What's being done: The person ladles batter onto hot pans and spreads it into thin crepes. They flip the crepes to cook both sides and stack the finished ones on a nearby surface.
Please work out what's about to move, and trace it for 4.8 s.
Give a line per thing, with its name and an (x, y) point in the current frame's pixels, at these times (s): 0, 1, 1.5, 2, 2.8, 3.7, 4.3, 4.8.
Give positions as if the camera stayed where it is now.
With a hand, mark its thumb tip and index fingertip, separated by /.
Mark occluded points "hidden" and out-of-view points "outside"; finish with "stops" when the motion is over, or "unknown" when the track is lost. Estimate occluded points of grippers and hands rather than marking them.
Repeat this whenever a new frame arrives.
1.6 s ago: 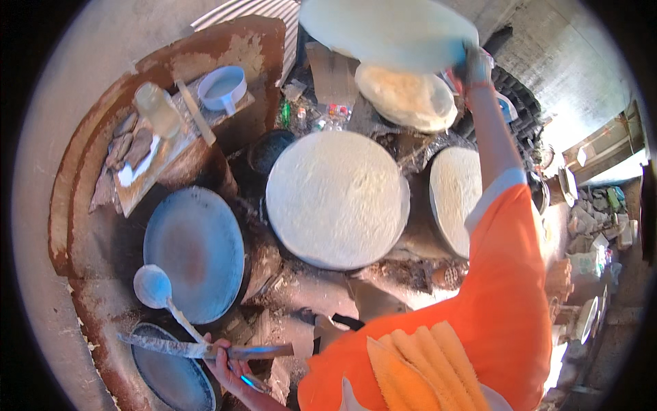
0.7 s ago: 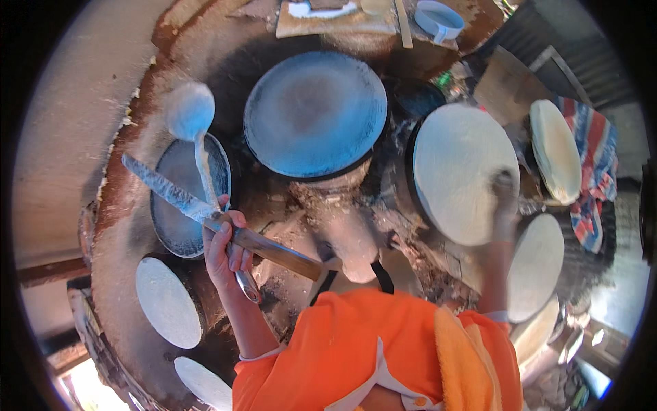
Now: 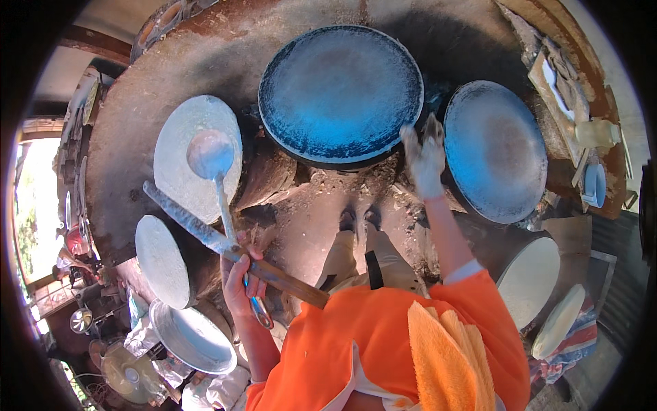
metal ladle: (224, 206) (173, 320) (207, 375) (222, 345) (154, 389) (175, 367) (167, 319) (262, 138)
long wooden-handled spatula: (228, 249) (177, 327) (175, 288) (211, 329) (140, 368) (172, 347) (204, 283) (355, 147)
left hand: (242, 256)/(240, 233) (189, 328)/(187, 323) (212, 375)/(213, 371) (225, 342)/(227, 343) (159, 394)/(160, 389) (185, 374)/(183, 368) (177, 336)/(179, 328) (242, 168)/(269, 166)
right hand: (405, 132)/(432, 117) (203, 335)/(190, 320) (187, 297)/(183, 290) (219, 334)/(219, 327) (145, 356)/(138, 356) (180, 342)/(174, 337) (235, 297)/(234, 282) (361, 213)/(359, 190)

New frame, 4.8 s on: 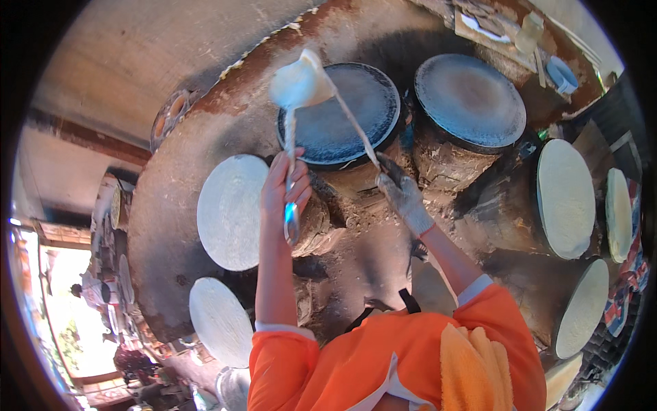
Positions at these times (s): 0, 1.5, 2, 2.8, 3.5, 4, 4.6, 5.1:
metal ladle: (291, 132) (277, 131) (263, 126) (278, 108) (282, 167) (297, 189) (219, 211) (229, 256)
long wooden-handled spatula: (357, 128) (353, 104) (355, 99) (352, 97) (336, 117) (352, 140) (280, 158) (346, 158)
left hand: (282, 159)/(302, 152) (281, 159)/(277, 148) (266, 147)/(270, 137) (287, 120)/(290, 120) (294, 204)/(281, 185) (308, 243)/(298, 223) (241, 255)/(233, 231) (259, 298)/(246, 276)
right hand: (386, 177)/(376, 161) (360, 129)/(364, 118) (371, 120)/(374, 113) (375, 119)/(369, 107) (365, 132)/(362, 127) (404, 162)/(393, 156) (290, 189)/(291, 198) (346, 183)/(343, 190)

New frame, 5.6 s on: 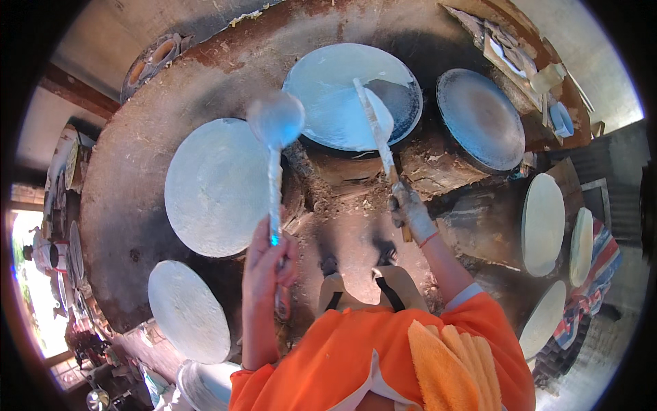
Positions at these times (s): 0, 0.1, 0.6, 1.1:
metal ladle: (275, 180) (264, 171) (307, 198) (344, 173)
long wooden-handled spatula: (381, 142) (395, 136) (392, 138) (405, 124)
left hand: (285, 239)/(279, 210) (281, 229)/(278, 203) (316, 233)/(319, 215) (348, 203)/(352, 189)
right hand: (395, 185)/(392, 196) (405, 171)/(403, 184) (420, 179)/(416, 188) (428, 165)/(431, 173)

